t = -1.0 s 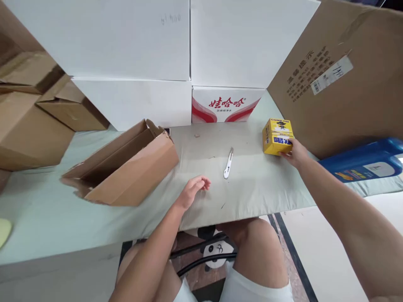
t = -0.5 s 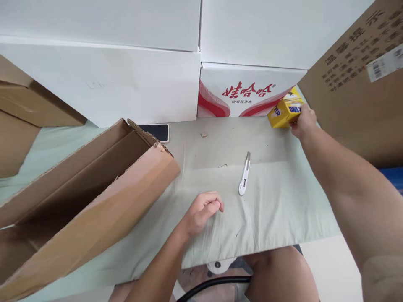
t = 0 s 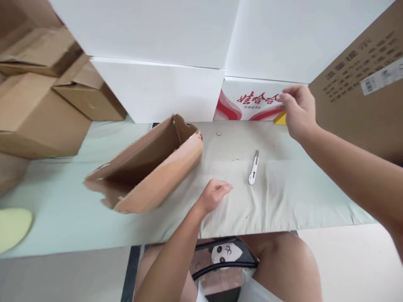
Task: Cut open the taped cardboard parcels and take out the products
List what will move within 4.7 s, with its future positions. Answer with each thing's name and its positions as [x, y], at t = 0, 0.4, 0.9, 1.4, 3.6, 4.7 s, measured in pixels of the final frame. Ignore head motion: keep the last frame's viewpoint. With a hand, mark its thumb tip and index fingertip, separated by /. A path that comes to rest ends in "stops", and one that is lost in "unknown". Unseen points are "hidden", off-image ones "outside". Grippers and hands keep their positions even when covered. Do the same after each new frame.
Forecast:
brown cardboard box with torn edges: [148, 166] [148, 170] hidden hidden hidden [297, 112]
taped brown cardboard parcel: [41, 116] [41, 116] [41, 116] [41, 116] [33, 130] [230, 177]
left hand: [233, 184]/[216, 193] [230, 197]/[206, 204] [232, 196]/[208, 202] [236, 189]/[215, 194] [156, 177]/[148, 199] [199, 178]/[198, 156]

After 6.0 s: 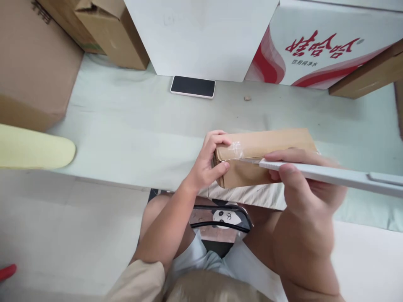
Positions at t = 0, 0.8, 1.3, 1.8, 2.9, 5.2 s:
taped brown cardboard parcel: [264, 154] [259, 154] [262, 156] [264, 155] [273, 168] [300, 168]
white utility knife: [331, 175] [314, 181] [334, 176] hidden [288, 138] [288, 138]
pink product box: hidden hidden hidden hidden [259, 169] [275, 155]
left hand: [233, 167]/[231, 146] [232, 166]/[232, 147] [231, 167]/[232, 144] [223, 159]/[215, 130] [203, 158]/[214, 166] [276, 164]/[252, 164]
right hand: [276, 164]/[265, 165] [260, 165]/[255, 167] [317, 159]/[300, 163] [297, 144]/[299, 139] [345, 185]/[282, 177] [263, 198]/[317, 142]

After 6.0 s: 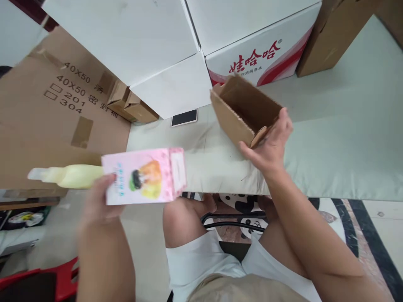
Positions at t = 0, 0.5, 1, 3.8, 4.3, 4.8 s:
taped brown cardboard parcel: [247, 112] [246, 114] [246, 114] hidden [358, 62] [324, 34]
pink product box: [203, 185] [186, 215] [203, 197] [264, 64] [264, 64] hidden
right hand: [238, 144]/[279, 107] [211, 218]/[212, 183] [205, 206]/[216, 179] unknown

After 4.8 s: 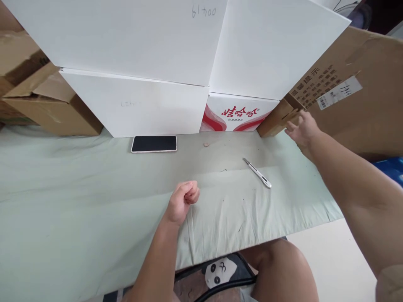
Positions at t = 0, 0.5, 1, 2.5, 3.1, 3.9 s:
brown cardboard parcel with clear tape: [54, 103] [54, 103] [51, 108] [226, 198] [237, 205] [246, 216]
left hand: [194, 183]/[184, 197] [165, 195]/[160, 211] [93, 217]/[101, 232] [191, 202]/[188, 180] [201, 213]/[188, 195] [222, 227]/[213, 205]
right hand: [299, 110]/[293, 106] [196, 142]/[195, 140] [52, 130]/[58, 104] [260, 182]/[257, 175] [265, 176]/[267, 163] unknown

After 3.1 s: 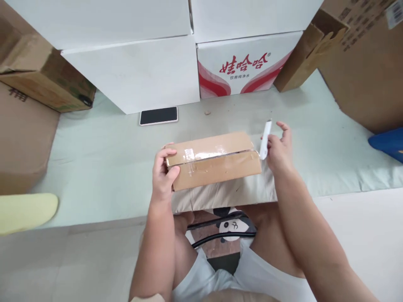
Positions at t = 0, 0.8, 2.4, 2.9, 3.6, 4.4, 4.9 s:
brown cardboard parcel with clear tape: [213, 160] [219, 165] [231, 160] [213, 166] [213, 174] [219, 165] [227, 151]
white utility knife: [265, 139] hidden hidden [251, 132] [251, 132] hidden hidden
white Super Meal box: hidden hidden [226, 154] [226, 154] [225, 165] [244, 159] outside
left hand: [181, 167]/[174, 155] [196, 177]/[193, 161] [191, 167]/[182, 159] [157, 183]/[184, 179] [179, 192]/[178, 190] [148, 196]/[175, 180] [175, 177]/[190, 165]

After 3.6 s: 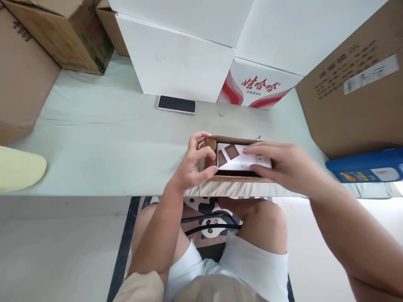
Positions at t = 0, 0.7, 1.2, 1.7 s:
brown cardboard parcel with clear tape: [239, 159] [253, 150] [251, 144] [256, 133]
white Super Meal box: [242, 156] [271, 148] [377, 136] [281, 220]
left hand: [213, 167]/[208, 167] [204, 160]/[211, 157] [218, 152]/[218, 150] [203, 164]/[195, 146]
right hand: [254, 166]/[241, 156] [290, 167]/[285, 134] [401, 161]/[365, 130] [292, 246]/[288, 219]

